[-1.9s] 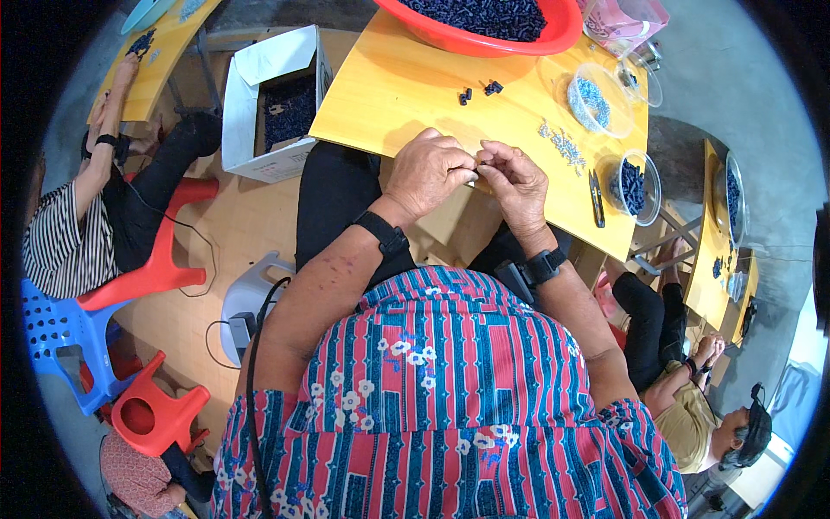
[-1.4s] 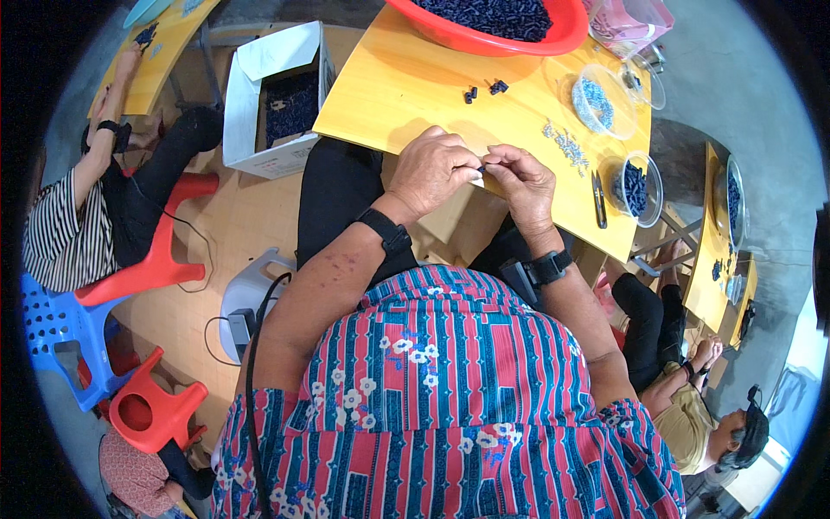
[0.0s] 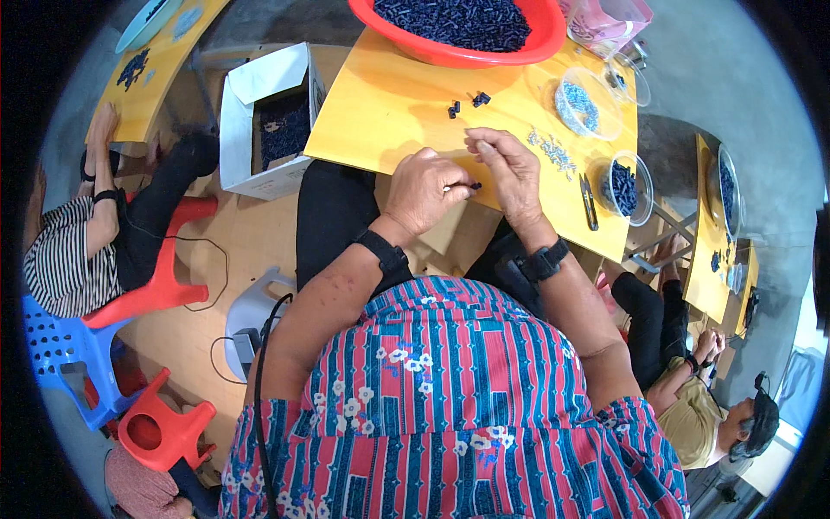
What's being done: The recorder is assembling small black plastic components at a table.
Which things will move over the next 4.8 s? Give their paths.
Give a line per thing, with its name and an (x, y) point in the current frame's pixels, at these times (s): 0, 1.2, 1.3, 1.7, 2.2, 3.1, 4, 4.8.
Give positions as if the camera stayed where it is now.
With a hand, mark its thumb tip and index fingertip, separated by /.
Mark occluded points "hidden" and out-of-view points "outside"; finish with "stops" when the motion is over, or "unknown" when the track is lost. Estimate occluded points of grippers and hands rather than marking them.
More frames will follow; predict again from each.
small black plastic tube: (451, 113) (451, 113) (451, 113) (451, 113) (451, 113) (451, 113) (465, 125) (474, 173)
left hand: (467, 195)/(465, 187) (469, 212)/(464, 190) (468, 208)/(464, 185) (466, 196)/(462, 189) (464, 192)/(467, 194) (448, 174)/(450, 171) (457, 188)/(456, 185) (451, 177)/(455, 159)
right hand: (480, 145)/(471, 134) (420, 205)/(417, 174) (420, 201)/(415, 172) (490, 152)/(473, 141) (466, 205)/(468, 178) (582, 169)/(584, 155) (464, 149)/(462, 134) (477, 178)/(470, 164)

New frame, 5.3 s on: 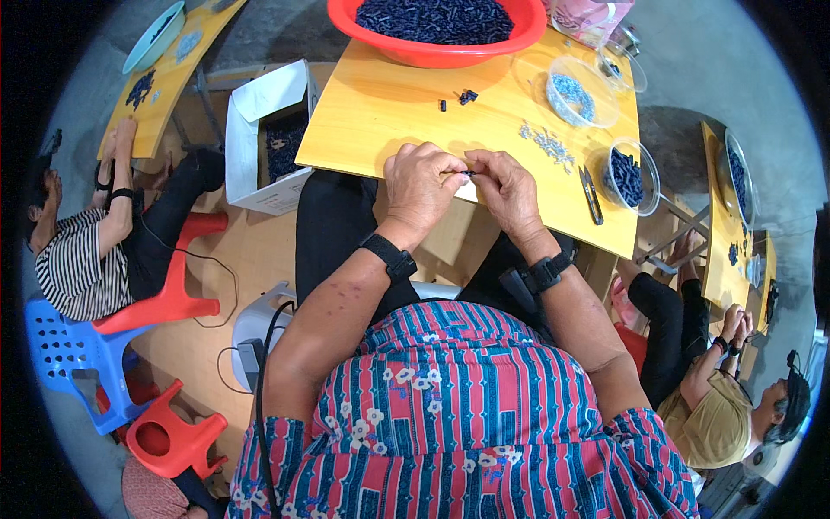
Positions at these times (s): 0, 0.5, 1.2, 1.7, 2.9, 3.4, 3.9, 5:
right hand: (476, 178)/(472, 159) (469, 179)/(471, 169) (468, 181)/(470, 172) (469, 180)/(468, 171) (471, 183)/(471, 177) (557, 176)/(557, 171) (550, 177)/(547, 173) (517, 170)/(513, 167)

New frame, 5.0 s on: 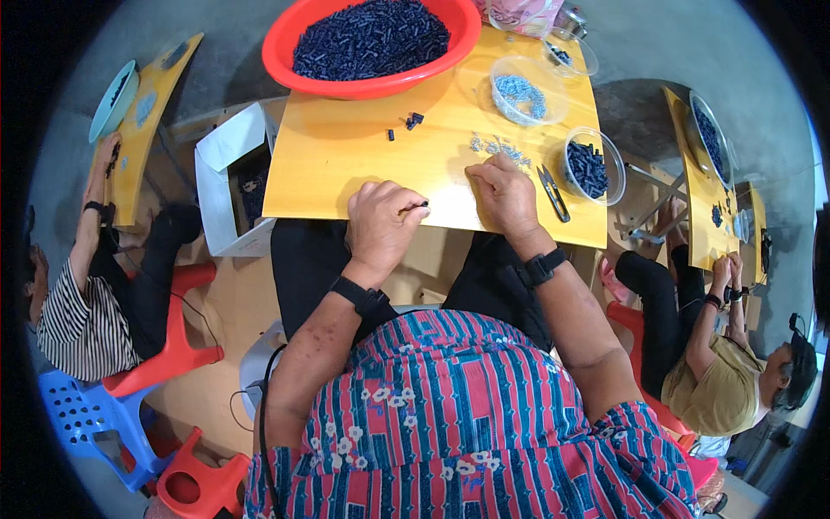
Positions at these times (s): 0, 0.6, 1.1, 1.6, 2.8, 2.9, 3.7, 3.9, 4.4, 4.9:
small black plastic tube: (424, 204) (437, 202) (438, 201) (442, 201) (446, 201) (445, 201) (447, 210) stops
small black plastic tube: (410, 125) (410, 125) (410, 125) (410, 125) (410, 125) (410, 125) (410, 125) (410, 125) (402, 141) (384, 172)
left hand: (424, 210)/(418, 207) (437, 208)/(433, 205) (438, 207)/(432, 204) (441, 208)/(433, 204) (446, 208)/(437, 204) (446, 208)/(437, 204) (447, 217)/(438, 213) (447, 219)/(441, 216) (449, 221)/(442, 218) (445, 217)/(438, 212)
right hand: (475, 177)/(471, 175) (483, 188)/(474, 183) (462, 198)/(458, 189) (453, 199)/(447, 179) (465, 200)/(458, 182) (467, 199)/(460, 183) (451, 172)/(446, 149) (439, 146)/(430, 123) (432, 157)/(421, 133) (465, 167)/(458, 138)

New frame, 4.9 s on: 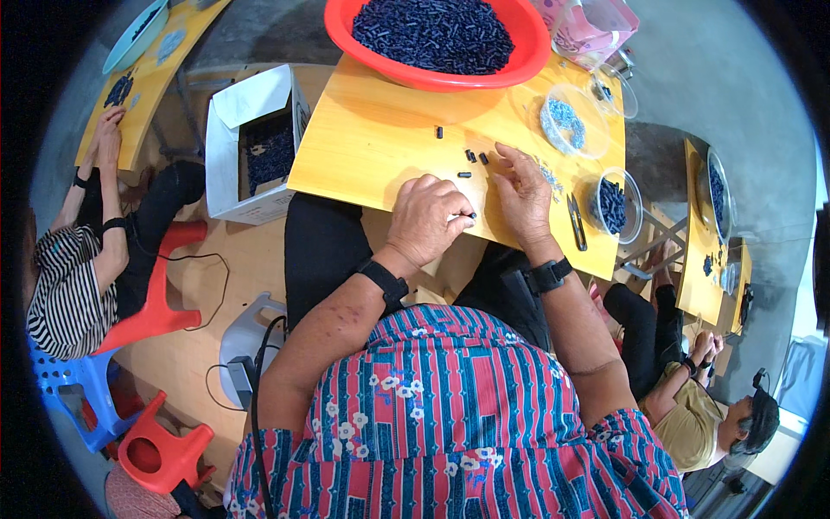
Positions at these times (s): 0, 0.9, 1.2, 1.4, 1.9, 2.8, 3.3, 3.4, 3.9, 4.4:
thin black plastic piece: (469, 154) (468, 156) (457, 158) (457, 158) (431, 153) (456, 171) stops
right hand: (495, 176)/(496, 148) (480, 169)/(479, 160) (483, 178)/(482, 175) (488, 183)/(486, 180) (451, 184)/(433, 159) (465, 183)/(461, 169) (467, 177)/(463, 172) (468, 174)/(464, 172) (474, 165)/(467, 153) (480, 167)/(472, 159)

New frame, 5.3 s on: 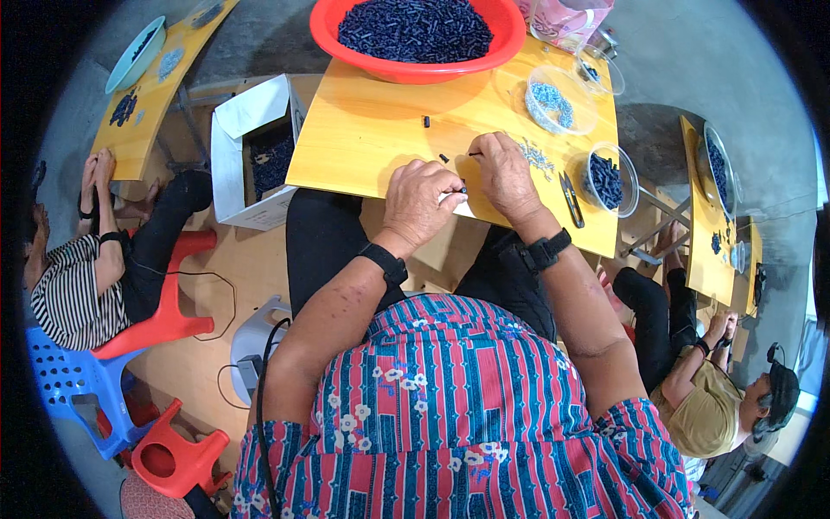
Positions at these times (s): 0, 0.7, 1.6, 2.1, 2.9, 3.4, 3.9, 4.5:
small black plastic tube: (462, 191) (464, 187) (467, 187) (462, 189) (481, 206) hidden hidden (468, 205)
left hand: (461, 198)/(454, 192) (462, 196)/(456, 190) (464, 196)/(456, 190) (463, 194)/(460, 189) (476, 215)/(469, 207) (470, 210)/(465, 190) (465, 220)/(465, 202) (463, 211)/(456, 206)
right hand: (473, 162)/(475, 152) (480, 184)/(476, 179) (475, 185)/(472, 180) (476, 198)/(471, 188) (480, 158)/(477, 133) (417, 207)/(420, 156) (417, 228)/(412, 169) (482, 201)/(471, 188)

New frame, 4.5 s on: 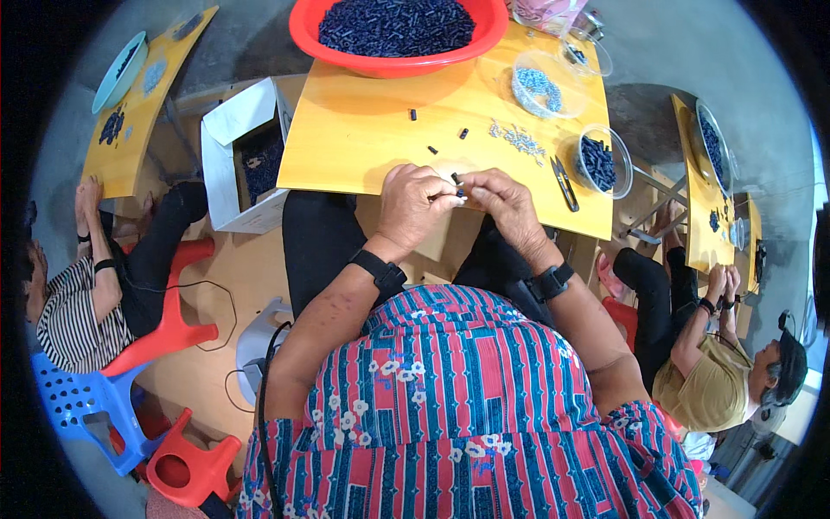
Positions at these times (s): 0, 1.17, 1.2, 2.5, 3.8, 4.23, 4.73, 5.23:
left hand: (456, 200)/(449, 196) (437, 214)/(437, 210) (437, 213)/(436, 210) (449, 190)/(443, 182) (445, 193)/(439, 183) (444, 198)/(439, 192) stops
right hand: (474, 189)/(463, 178) (577, 155)/(581, 142) (558, 160)/(562, 147) (456, 186)/(462, 177) (453, 193)/(452, 184) (459, 196)/(459, 188) (542, 176)/(544, 177) (544, 173)/(545, 175)

